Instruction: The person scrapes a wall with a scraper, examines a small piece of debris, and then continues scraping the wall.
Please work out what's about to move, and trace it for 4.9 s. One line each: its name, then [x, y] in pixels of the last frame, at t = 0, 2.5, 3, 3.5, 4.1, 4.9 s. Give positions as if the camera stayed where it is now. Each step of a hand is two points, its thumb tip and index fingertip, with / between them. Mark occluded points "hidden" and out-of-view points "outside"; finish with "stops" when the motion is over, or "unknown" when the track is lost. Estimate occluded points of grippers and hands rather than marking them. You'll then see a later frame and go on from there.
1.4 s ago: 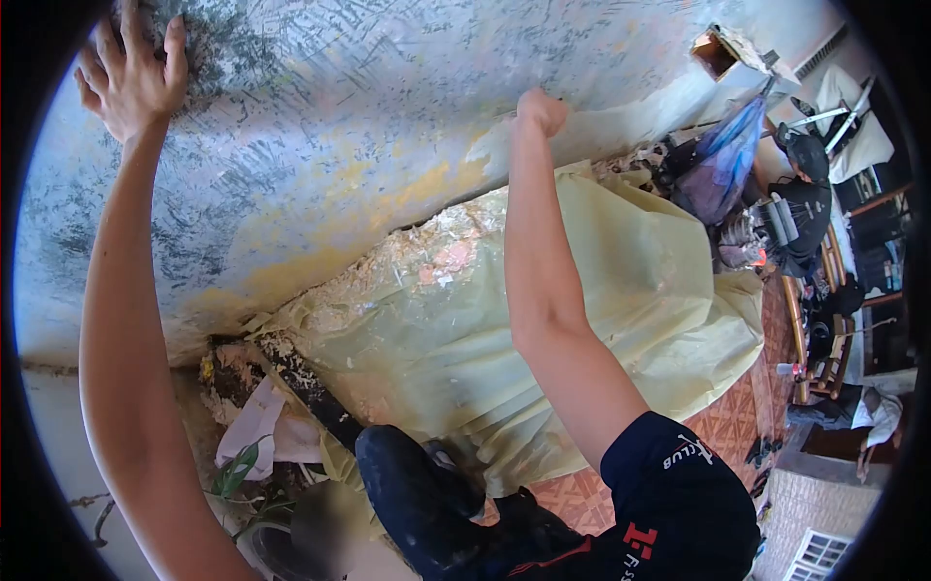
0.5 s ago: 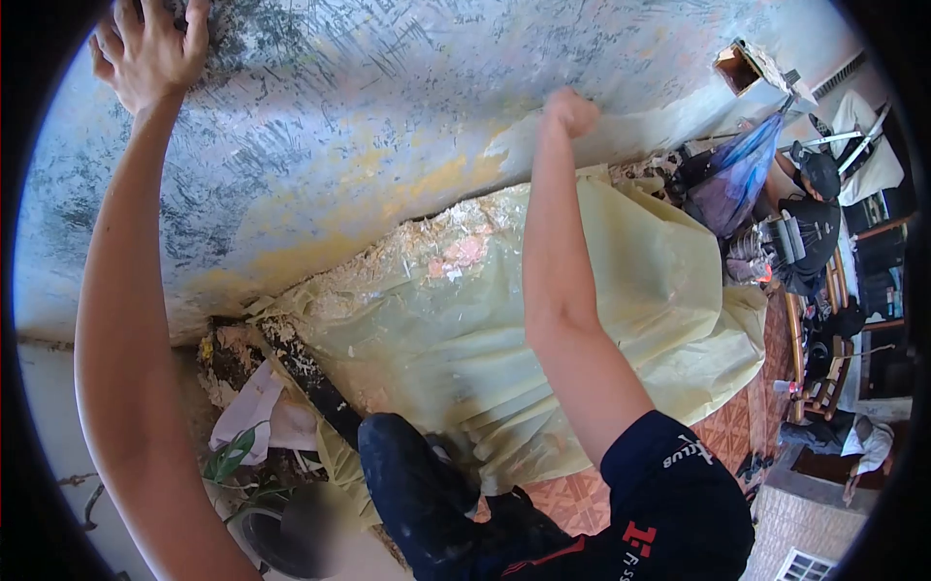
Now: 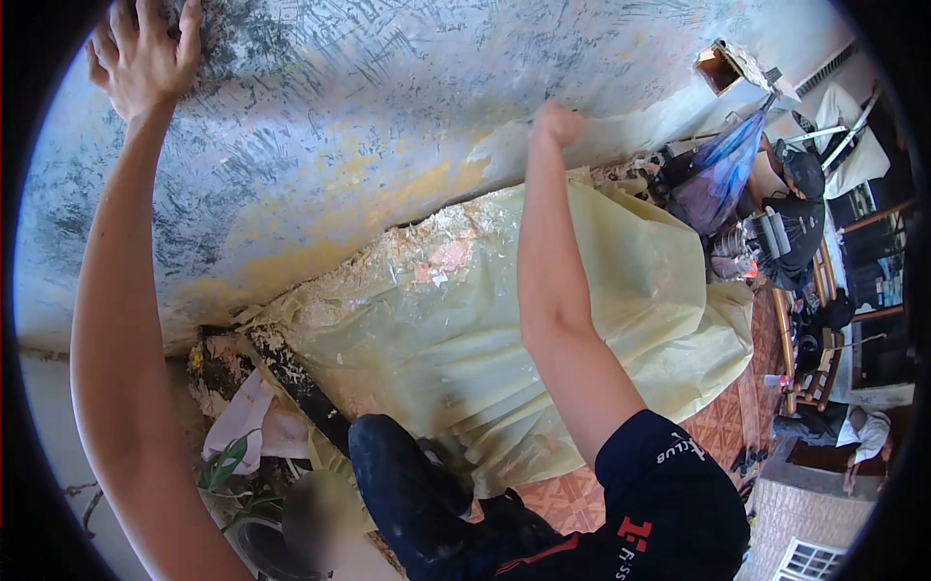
flat metal scraper with black grip: [532, 122] hidden hidden [454, 163] [444, 176] [456, 172]

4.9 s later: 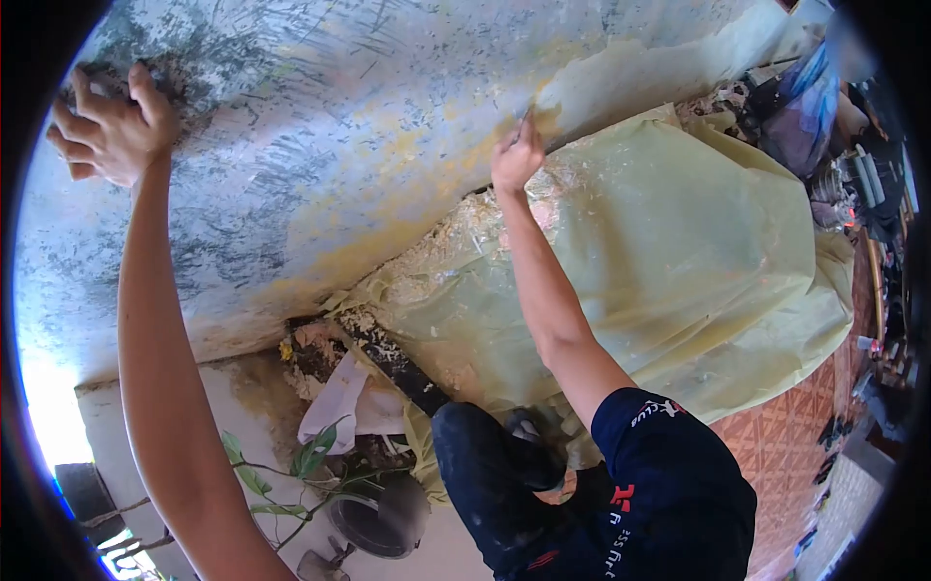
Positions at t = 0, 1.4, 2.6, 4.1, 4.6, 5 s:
flat metal scraper with black grip: [521, 128] [523, 129] [523, 123] [711, 483] [713, 512] [701, 517]
right hand: [517, 129]/[532, 112] [518, 134]/[532, 113] [524, 124]/[538, 106] [716, 484]/[714, 472] [721, 510]/[716, 500] [715, 515]/[709, 500]

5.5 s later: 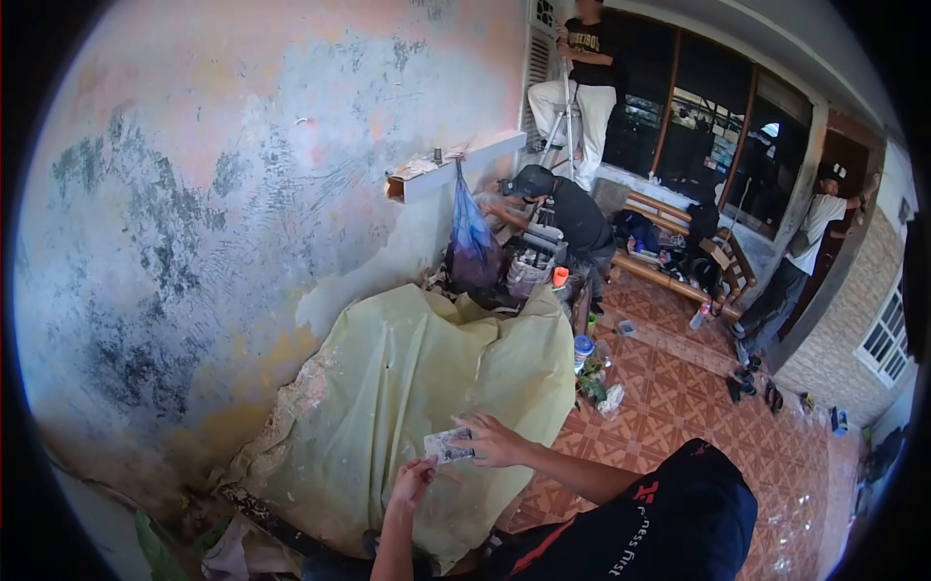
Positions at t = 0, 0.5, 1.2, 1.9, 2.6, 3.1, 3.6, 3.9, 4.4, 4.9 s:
flat metal scraper with black grip: [449, 446] [494, 366] [629, 292] [652, 353] [644, 373] [629, 377] [526, 429] [486, 452] [451, 467] [443, 469]
left hand: [433, 460]/[432, 461] [409, 445]/[436, 454] [418, 443]/[434, 446] [449, 432]/[464, 437] [461, 435]/[473, 442] [463, 436]/[478, 443] [458, 435]/[469, 434] [457, 449]/[461, 443] [438, 465]/[440, 458] [431, 465]/[433, 460]
right hand: [475, 458]/[452, 440] [509, 372]/[514, 378] [639, 299]/[639, 302] [664, 353]/[661, 361] [653, 370]/[654, 380] [639, 376]/[646, 386] [533, 424]/[543, 427] [491, 447]/[494, 442] [457, 461]/[462, 459] [444, 470]/[449, 478]

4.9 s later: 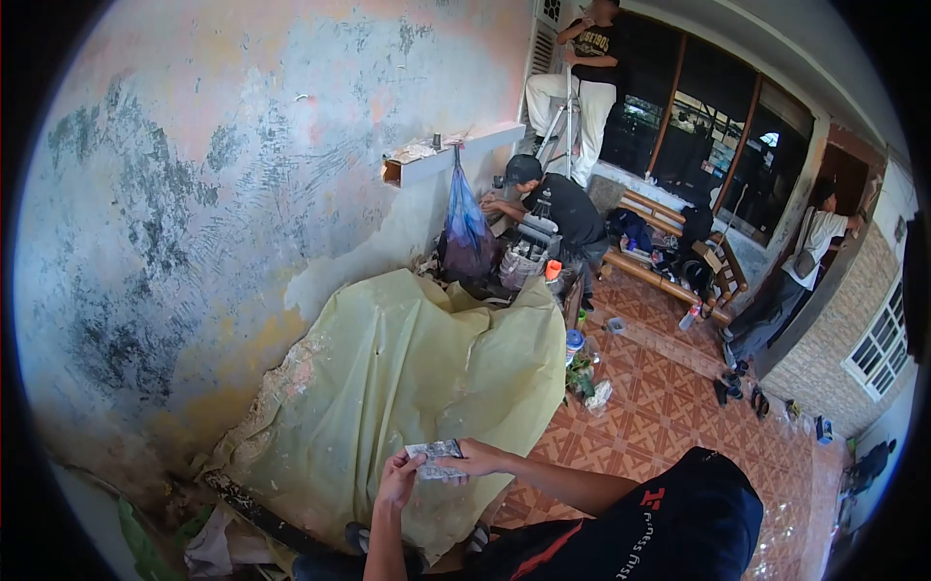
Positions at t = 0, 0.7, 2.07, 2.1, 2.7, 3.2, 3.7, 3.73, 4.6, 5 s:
flat metal scraper with black grip: [435, 460] [428, 454] [485, 420] [486, 424] [502, 431] [467, 393] [469, 399] [469, 400] [518, 465] [525, 466]
left hand: [422, 456]/[424, 451] [417, 450]/[419, 445] [339, 482]/[360, 469] [340, 483]/[362, 470] [350, 496]/[367, 475] [450, 452]/[421, 436] [442, 457]/[439, 458] [443, 457]/[440, 459] [436, 455]/[427, 455] [459, 435]/[450, 435]
right hand: [436, 462]/[441, 470] [430, 458]/[434, 463] [489, 421]/[476, 428] [493, 423]/[478, 432] [510, 416]/[490, 422] [476, 388]/[462, 389] [479, 391]/[469, 399] [480, 392]/[470, 400] [526, 456]/[517, 465] [534, 461]/[523, 465]

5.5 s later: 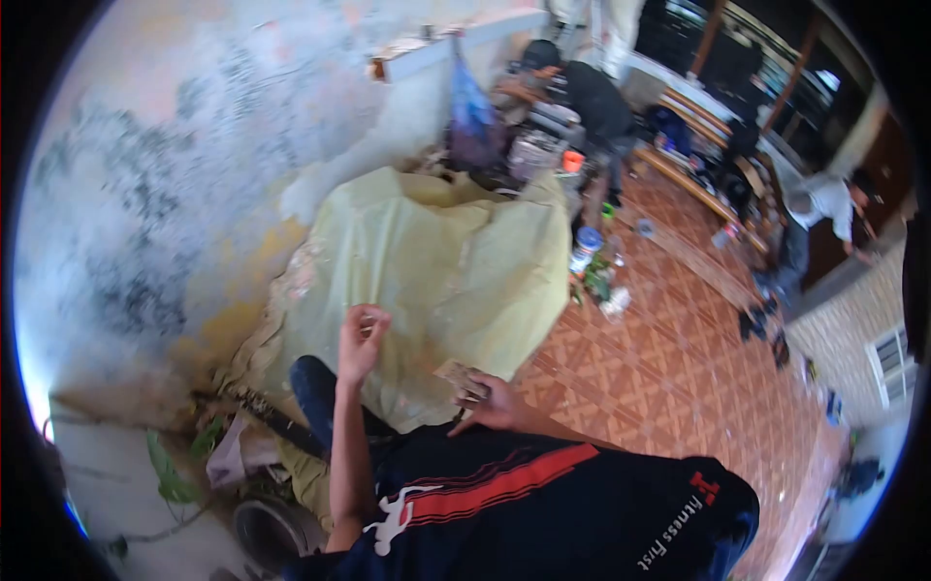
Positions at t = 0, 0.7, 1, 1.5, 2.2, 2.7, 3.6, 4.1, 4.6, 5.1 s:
flat metal scraper with black grip: [461, 379] [439, 401] [445, 416] [452, 427] [429, 415] [376, 295] [274, 222] stops
left hand: [386, 320]/[381, 316] [313, 339]/[312, 341] [329, 353]/[328, 354] [337, 350]/[336, 351] [292, 324]/[291, 326] [148, 211]/[121, 211] [149, 223]/[132, 214] stops
right hand: [473, 374]/[463, 373] [450, 394]/[441, 400] [454, 407]/[442, 412] [456, 418]/[441, 425] [437, 406]/[424, 415] [375, 296]/[373, 298] [273, 222]/[277, 214] stops

